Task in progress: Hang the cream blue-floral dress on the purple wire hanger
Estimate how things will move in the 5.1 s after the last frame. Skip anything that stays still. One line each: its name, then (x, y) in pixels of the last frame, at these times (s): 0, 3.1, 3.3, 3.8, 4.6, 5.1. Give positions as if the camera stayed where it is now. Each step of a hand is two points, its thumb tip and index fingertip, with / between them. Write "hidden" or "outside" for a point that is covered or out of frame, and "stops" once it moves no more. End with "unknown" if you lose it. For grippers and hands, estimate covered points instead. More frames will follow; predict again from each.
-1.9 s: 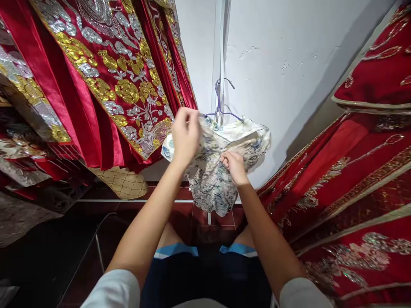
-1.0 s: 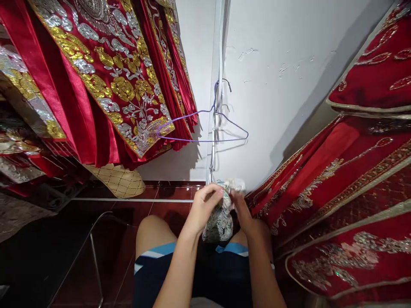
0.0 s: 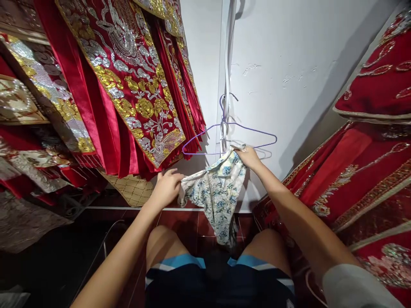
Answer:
cream blue-floral dress: (218, 190) (228, 190) (224, 179) (218, 180) (227, 178) (226, 171)
purple wire hanger: (229, 137) (238, 132) (225, 124) (225, 138) stops
right hand: (235, 150)/(233, 153) (296, 155)/(290, 160) (283, 136)/(277, 144) (240, 199)/(238, 209) (230, 205)/(229, 218) (242, 128)/(239, 135)

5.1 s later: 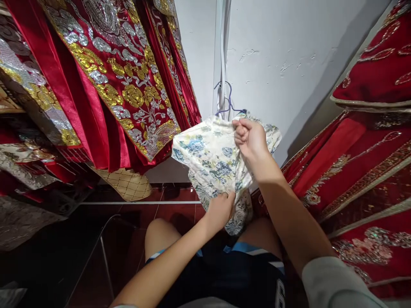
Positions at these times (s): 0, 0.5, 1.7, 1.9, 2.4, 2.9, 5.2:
cream blue-floral dress: (222, 164) (218, 171) (232, 203) (229, 209) (209, 189) (212, 171) (189, 184)
left hand: (229, 206)/(234, 202) (226, 134)/(228, 134) (230, 171)/(230, 174) (227, 184)/(229, 188) (184, 173)/(180, 183) (184, 137)/(188, 128) unknown
right hand: (237, 120)/(234, 126) (229, 127)/(227, 139) unknown

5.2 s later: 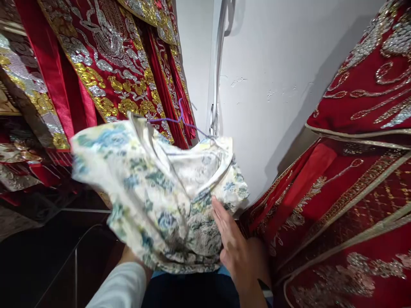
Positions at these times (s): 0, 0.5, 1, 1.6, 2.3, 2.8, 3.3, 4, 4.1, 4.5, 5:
cream blue-floral dress: (170, 197) (194, 195) (196, 180) (214, 176) (211, 176) (207, 181) (208, 179) (212, 230) (204, 235) (208, 212) (199, 197)
right hand: (222, 252)/(216, 204) (220, 220)/(215, 208) (208, 203)/(209, 212) (209, 207)/(209, 214) (218, 144)/(217, 149) (212, 157)/(217, 162) (211, 194)/(213, 201) unknown

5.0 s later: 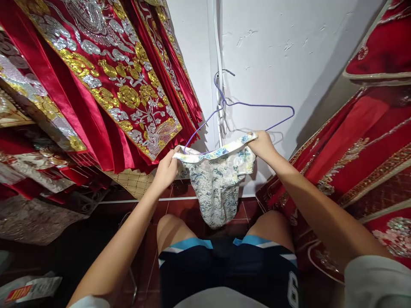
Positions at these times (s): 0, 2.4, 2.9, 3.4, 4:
cream blue-floral dress: (216, 178) (221, 183) (184, 204) (218, 167) (223, 165)
purple wire hanger: (234, 121) hidden hidden (222, 115) (228, 120)
right hand: (247, 141)/(249, 145) (238, 144)/(220, 158) (266, 153)/(259, 159) (281, 118)/(275, 123) (235, 188)/(235, 200)

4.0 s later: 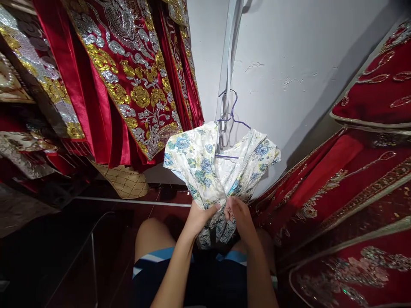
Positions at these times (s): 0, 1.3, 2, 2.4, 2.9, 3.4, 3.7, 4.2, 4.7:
cream blue-floral dress: (218, 175) (223, 173) (221, 171) (225, 177) (213, 169) (234, 203) (226, 217) (219, 198) (212, 188)
left hand: (221, 204)/(215, 189) (219, 206)/(222, 205) (226, 219)/(231, 217) (227, 145)/(232, 135) (158, 136)/(160, 138) (208, 173)/(210, 176) (238, 182)/(240, 185) (202, 203)/(200, 207) (184, 173)/(176, 175)
right hand: (227, 199)/(226, 212) (220, 204)/(223, 217) (235, 129)/(235, 140) (238, 138)/(236, 145) (228, 172)/(226, 178) (259, 205)/(257, 213) (236, 187)/(220, 189) (233, 155)/(232, 150) (245, 153)/(248, 159)

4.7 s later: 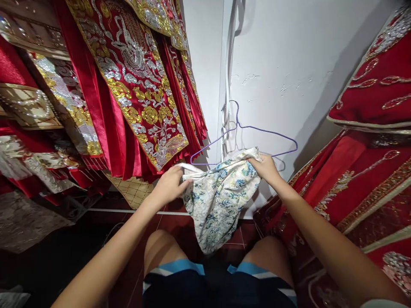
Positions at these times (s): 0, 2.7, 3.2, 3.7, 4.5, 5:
cream blue-floral dress: (218, 195) (213, 177) (218, 185) (215, 189) (224, 177) (227, 183)
purple wire hanger: (241, 141) hidden (226, 143) stops
right hand: (249, 159)/(252, 165) (210, 247)/(201, 231) (232, 205)/(233, 206) (233, 203)/(234, 212) (231, 139)/(233, 144) (228, 149)/(229, 153)

